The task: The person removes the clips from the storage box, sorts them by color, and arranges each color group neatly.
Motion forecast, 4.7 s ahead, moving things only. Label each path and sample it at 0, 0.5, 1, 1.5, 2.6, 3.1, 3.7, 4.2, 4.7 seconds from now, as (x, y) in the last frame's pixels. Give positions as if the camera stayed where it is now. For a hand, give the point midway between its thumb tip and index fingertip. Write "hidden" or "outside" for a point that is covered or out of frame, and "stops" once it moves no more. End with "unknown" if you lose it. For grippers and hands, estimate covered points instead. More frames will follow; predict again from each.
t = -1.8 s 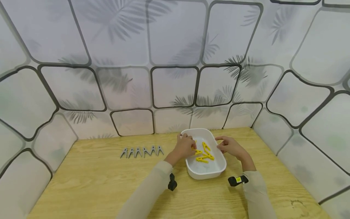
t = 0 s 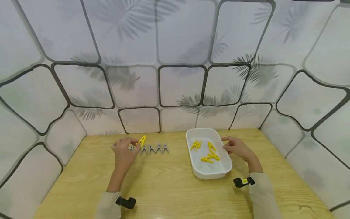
yellow clothespin: (142, 141) (129, 149) (128, 156) (128, 156) (128, 160) stops
left hand: (139, 143) (126, 150) (126, 157) (125, 158) (124, 164) (126, 160) (164, 146) (193, 146) (204, 151)

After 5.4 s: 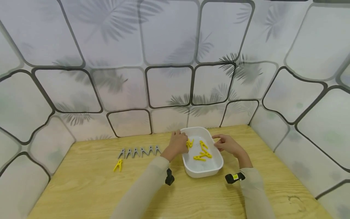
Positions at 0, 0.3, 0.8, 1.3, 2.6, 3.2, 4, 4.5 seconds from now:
yellow clothespin: (188, 144) (188, 144) (191, 145) (193, 148) (192, 142) (179, 134) (134, 142) (127, 153)
left hand: (186, 146) (184, 147) (187, 146) (189, 146) (189, 140) (175, 134) (130, 143) (123, 154)

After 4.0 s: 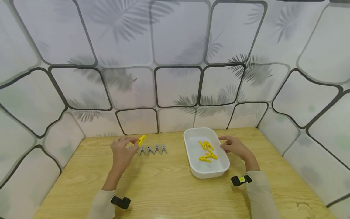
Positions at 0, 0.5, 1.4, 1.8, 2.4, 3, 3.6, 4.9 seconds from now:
yellow clothespin: (141, 140) (134, 151) (133, 160) (133, 161) (133, 161) (132, 161) hidden (132, 163)
left hand: (137, 142) (130, 152) (129, 161) (130, 162) (131, 163) (132, 163) (151, 150) (208, 147)

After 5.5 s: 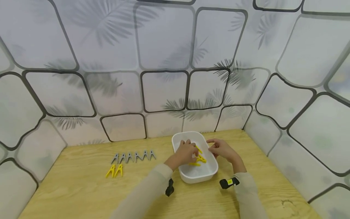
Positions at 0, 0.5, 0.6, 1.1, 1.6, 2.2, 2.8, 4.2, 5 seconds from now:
yellow clothespin: (195, 164) (195, 164) (195, 164) (196, 164) (192, 159) (187, 153) (176, 145) (125, 165) (127, 170)
left hand: (197, 158) (196, 160) (196, 161) (197, 161) (194, 158) (189, 152) (174, 143) (124, 164) (122, 173)

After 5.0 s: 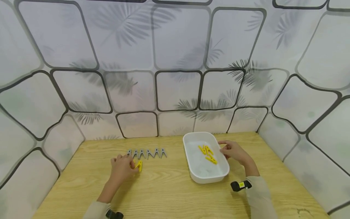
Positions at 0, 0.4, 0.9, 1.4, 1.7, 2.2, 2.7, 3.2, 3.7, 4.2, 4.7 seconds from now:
yellow clothespin: (211, 159) (211, 159) (211, 159) (211, 159) (211, 159) (211, 159) (212, 163) (211, 161) (207, 145) (179, 139) (152, 146)
left hand: (135, 168) (138, 165) (174, 147) (206, 148) (209, 150) (212, 155) (209, 160) (207, 158) (202, 145) (176, 140) (150, 149)

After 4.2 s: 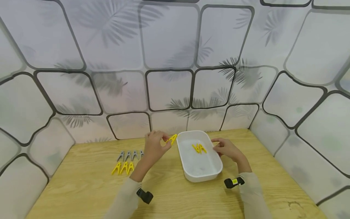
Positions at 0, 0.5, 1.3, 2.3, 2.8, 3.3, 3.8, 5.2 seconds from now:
yellow clothespin: (172, 139) (145, 147) (140, 162) (139, 164) stops
left hand: (169, 140) (143, 150) (137, 164) (138, 166) (148, 153) (186, 141) (199, 147) (196, 151)

